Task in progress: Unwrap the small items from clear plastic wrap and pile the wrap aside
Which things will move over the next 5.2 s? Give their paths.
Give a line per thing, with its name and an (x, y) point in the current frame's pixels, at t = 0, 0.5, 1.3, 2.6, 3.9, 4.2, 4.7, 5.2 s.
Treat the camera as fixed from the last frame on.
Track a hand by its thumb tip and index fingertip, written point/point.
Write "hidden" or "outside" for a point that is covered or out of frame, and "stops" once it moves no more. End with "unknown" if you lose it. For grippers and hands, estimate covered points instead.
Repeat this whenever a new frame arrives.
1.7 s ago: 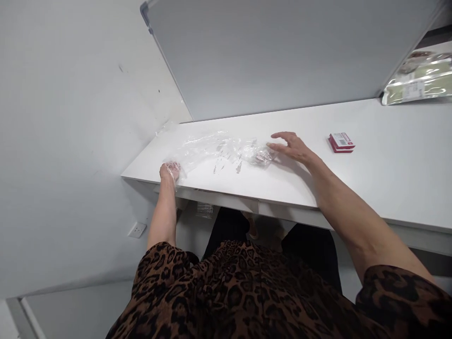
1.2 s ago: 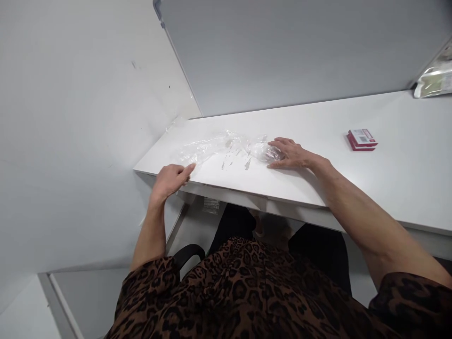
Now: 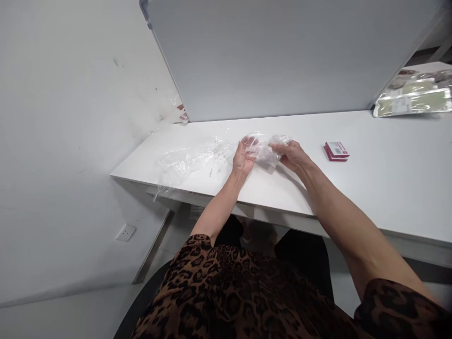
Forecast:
clear plastic wrap sheet (inner): (265, 153) (258, 128) (274, 142) (259, 144) (251, 153) (258, 150) (260, 151) (245, 152)
brown round item in clear packet: hidden hidden (280, 145) (267, 151) (279, 156) (303, 146) stops
left hand: (241, 140)/(248, 137) (264, 149)/(260, 147) (276, 157)/(260, 138) (258, 147)/(260, 145) (235, 142)/(240, 137) (234, 142)/(239, 137) (231, 143)/(234, 144) (196, 131)/(204, 125)
right hand: (268, 145)/(272, 140) (273, 137)/(279, 121) (303, 128)/(300, 126) (275, 138)/(277, 138) (278, 165)/(274, 155) (300, 152)/(301, 146) (287, 158)/(282, 154) (314, 149)/(314, 148)

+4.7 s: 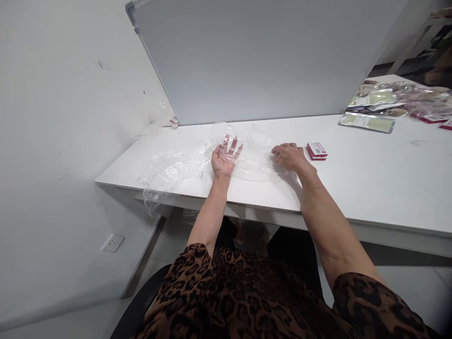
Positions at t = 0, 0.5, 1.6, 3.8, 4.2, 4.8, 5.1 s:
clear plastic wrap sheet (inner): (249, 153) (235, 154) (195, 166) (192, 151) stops
small red and white boxes: (316, 151) (316, 151) (316, 151) (316, 151) (316, 151) (322, 152) (337, 147)
flat green and white packet: (367, 122) (367, 122) (367, 122) hidden (376, 103) stops
left hand: (221, 146)/(224, 146) (186, 134)/(194, 129) (173, 172)/(175, 164) (177, 157)/(174, 157) (178, 157)/(174, 155) (179, 158)/(178, 155) (180, 157)/(178, 154)
right hand: (274, 159)/(270, 156) (298, 151)/(298, 150) (295, 146)/(295, 143) unknown

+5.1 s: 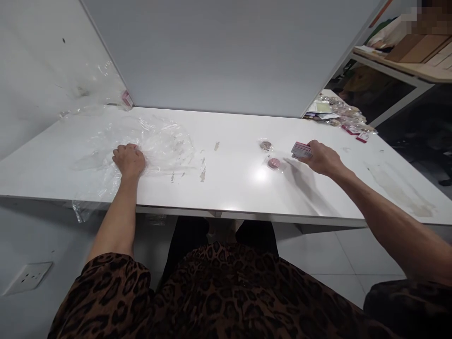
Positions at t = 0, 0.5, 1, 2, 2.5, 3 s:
small red and white boxes: (302, 151) (302, 158) (344, 115) hidden hidden hidden
brown round item in clear packet: (265, 145) (265, 145) (265, 145) (265, 145) (265, 145) (255, 141)
pink round item in clear packet: (273, 163) (273, 163) (273, 163) (270, 166) (270, 159) (259, 145)
right hand: (296, 159)/(302, 153) (307, 160)/(308, 162) (336, 109)/(334, 117) (267, 169)/(277, 166) (264, 164)/(274, 160) (259, 149)/(264, 144)

